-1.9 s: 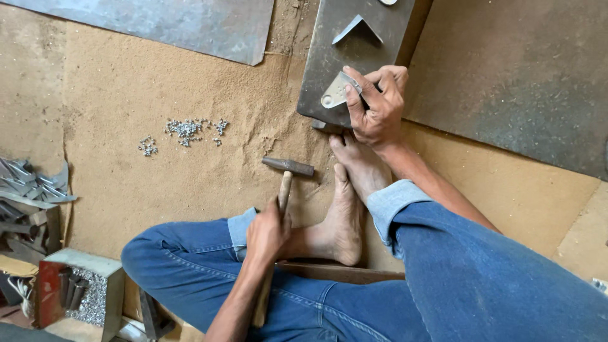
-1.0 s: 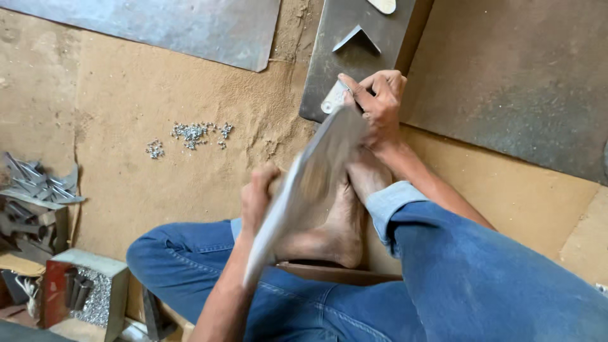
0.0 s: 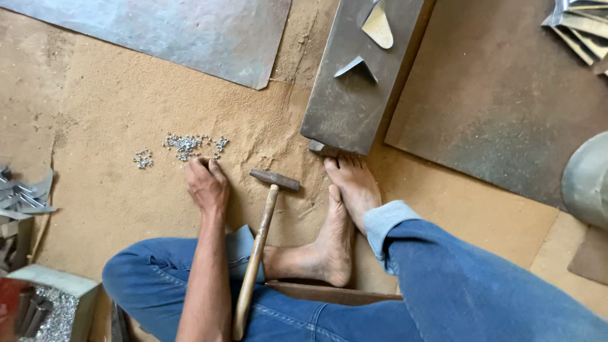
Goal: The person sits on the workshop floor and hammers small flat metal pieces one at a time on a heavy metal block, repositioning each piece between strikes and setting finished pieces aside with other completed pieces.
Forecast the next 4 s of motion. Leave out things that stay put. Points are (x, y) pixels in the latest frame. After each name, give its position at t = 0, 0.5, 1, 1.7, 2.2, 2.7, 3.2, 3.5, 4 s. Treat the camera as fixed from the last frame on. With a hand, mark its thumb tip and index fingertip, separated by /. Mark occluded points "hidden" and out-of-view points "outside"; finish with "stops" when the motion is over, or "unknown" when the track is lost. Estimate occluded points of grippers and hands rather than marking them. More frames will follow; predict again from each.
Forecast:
wooden-handled hammer: (263, 231) (263, 231) (263, 231) (298, 211) (300, 207) (268, 229) (268, 216) (268, 216) (293, 206)
bent metal corner bracket: (357, 66) (344, 88) (356, 105) (337, 117) (334, 119) (360, 123) (344, 111) (346, 107) (332, 122)
left hand: (214, 159)/(208, 161) (203, 170)/(201, 163) (334, 128)/(323, 125) (292, 248)/(285, 231) (299, 210)/(281, 197) (259, 227)/(252, 223) (258, 156)/(255, 151) (318, 163)/(302, 140) (288, 241)/(281, 228)
right hand: (331, 173)/(327, 158) (345, 84)/(343, 75) (364, 104)/(366, 95) (344, 114)/(340, 101) (342, 114)/(336, 102) (356, 119)/(362, 112) (357, 110)/(363, 101) (355, 108)/(357, 96) (342, 120)/(336, 107)

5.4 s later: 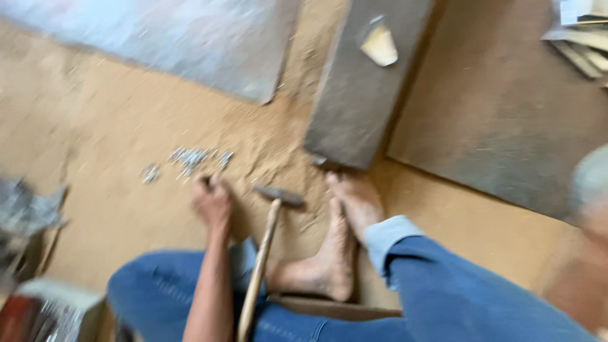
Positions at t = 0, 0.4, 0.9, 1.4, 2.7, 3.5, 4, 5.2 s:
wooden-handled hammer: (266, 242) (266, 242) (270, 229) (305, 212) (273, 244) (273, 244) (313, 234) (275, 246)
bent metal corner bracket: (379, 43) (378, 36) (362, 126) (338, 124) (344, 119) (345, 124) (338, 131) hidden
left hand: (218, 175)/(215, 176) (289, 161)/(291, 154) (279, 232)/(271, 208) (297, 237)/(287, 220) (218, 174)/(217, 175) (298, 211)/(282, 188) (306, 234)/(292, 219) (243, 183)/(241, 183)
right hand: (350, 162)/(367, 137) (356, 42)/(384, 21) (363, 121)/(367, 113) (344, 122)/(339, 108) (354, 119)/(357, 109) (346, 123)/(345, 110) (342, 129)/(338, 114) (340, 182)/(345, 164)

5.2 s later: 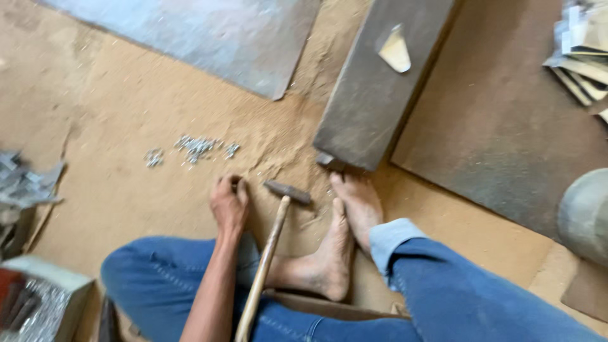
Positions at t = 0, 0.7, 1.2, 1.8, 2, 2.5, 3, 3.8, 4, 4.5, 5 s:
wooden-handled hammer: (272, 242) (272, 242) (292, 224) (330, 173) (314, 174) (326, 192) (326, 192) (326, 192) (326, 192) (326, 192) (291, 236)
bent metal corner bracket: (394, 49) (391, 79) (353, 125) (349, 122) (347, 122) (358, 126) (359, 119) (377, 114) (375, 114) (375, 115) (355, 124)
left hand: (245, 177)/(243, 177) (304, 206)/(294, 187) (284, 252)/(287, 239) (301, 213)/(284, 196) (288, 210)/(276, 203) (231, 166)/(227, 165) (269, 164)/(271, 158) (349, 153)/(347, 150) (339, 157)/(339, 152) (341, 147)/(337, 141) (287, 247)/(281, 228)
right hand: (343, 183)/(348, 166) (373, 82)/(399, 64) (362, 124)/(363, 112) (350, 128)/(352, 116) (356, 125)/(356, 113) (365, 120)/(373, 115) (365, 122)/(372, 115) (382, 116)/(384, 114) (381, 117)/(384, 113) (379, 117)/(384, 108) (361, 123)/(361, 109)

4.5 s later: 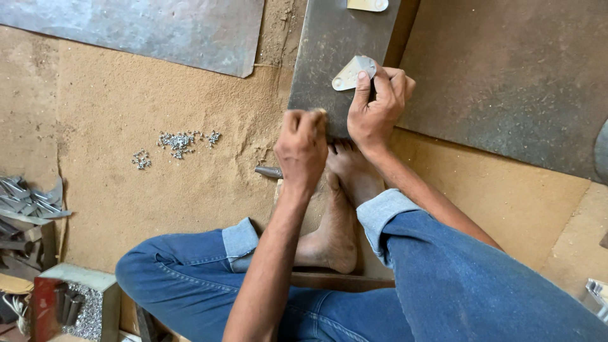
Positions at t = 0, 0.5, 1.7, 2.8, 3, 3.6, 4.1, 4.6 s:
wooden-handled hammer: (277, 190) (277, 224) (266, 230) (262, 210) stops
bent metal corner bracket: (353, 73) (332, 89) hidden hidden hidden hidden hidden hidden
bent metal corner bracket: (367, 4) (367, 4) (367, 4) (353, 18) (346, 12) (342, 10) outside (358, 53)
left hand: (325, 116)/(320, 110) (289, 228)/(281, 209) (273, 251)/(268, 244) (213, 163)/(209, 153) (216, 164)/(212, 159) (268, 148)/(263, 142) (309, 136)/(303, 129) (314, 145)/(299, 125)
right hand: (361, 73)/(365, 62) (340, 85)/(338, 69) (333, 161)/(327, 150) (379, 15)/outside (372, 10)/outside (358, 18)/outside outside (363, 51)/(366, 39)

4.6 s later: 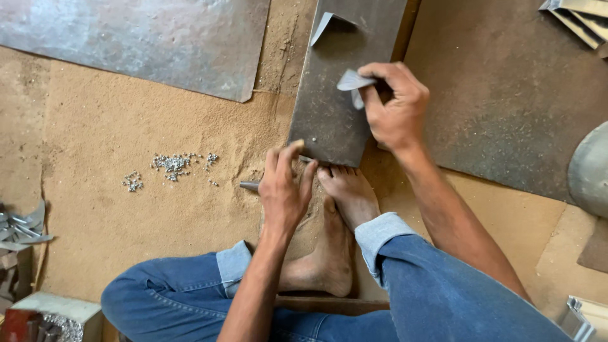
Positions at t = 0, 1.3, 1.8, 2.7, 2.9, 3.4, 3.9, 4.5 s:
wooden-handled hammer: (260, 217) (281, 183) (269, 246) (269, 246) (269, 246) (287, 210) (268, 201) (265, 210)
bent metal corner bracket: (354, 84) (319, 121) (346, 102) (339, 108) (330, 114) (320, 119) (320, 118) hidden
left hand: (311, 169)/(296, 149) (273, 225)/(259, 213) (215, 190)/(212, 184) (309, 145)/(303, 138) (300, 183)/(281, 160) (282, 257)/(273, 241) (271, 226)/(244, 219) (252, 229)/(244, 222)
right hand: (359, 82)/(362, 72) (329, 117)/(323, 106) (350, 106)/(360, 101) (346, 106)/(349, 93) (339, 110)/(340, 97) (327, 119)/(323, 104) (324, 128)/(321, 108) (324, 175)/(326, 177)

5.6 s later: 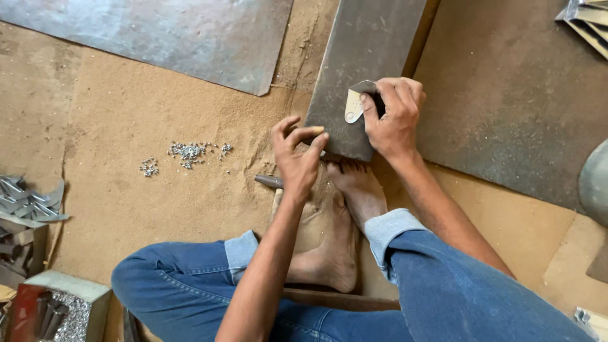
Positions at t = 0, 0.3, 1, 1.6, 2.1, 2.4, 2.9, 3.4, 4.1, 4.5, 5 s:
wooden-handled hammer: (275, 204) (275, 204) (298, 187) (308, 213) (292, 232) (301, 177) stops
bent metal corner bracket: (357, 101) (336, 112) (332, 117) (331, 118) (355, 116) (341, 108) (349, 105) (371, 97) (385, 99) (381, 100) (368, 99)
left hand: (325, 138)/(317, 134) (294, 211)/(279, 186) (296, 214)/(285, 211) (296, 230)/(284, 219) (278, 245)/(273, 239) (229, 177)/(227, 174) (306, 145)/(303, 141) (318, 148)/(314, 138) (342, 130)/(339, 124) (330, 125)/(325, 121) (328, 136)/(316, 118)
right hand: (367, 98)/(372, 90) (348, 109)/(349, 96) (338, 113)/(334, 101) (340, 115)/(334, 102) (358, 117)/(351, 106) (352, 106)/(361, 95) (354, 103)/(362, 94) (379, 99)/(380, 98) (393, 100)/(389, 100) (389, 101)/(387, 99) (375, 101)/(380, 89)

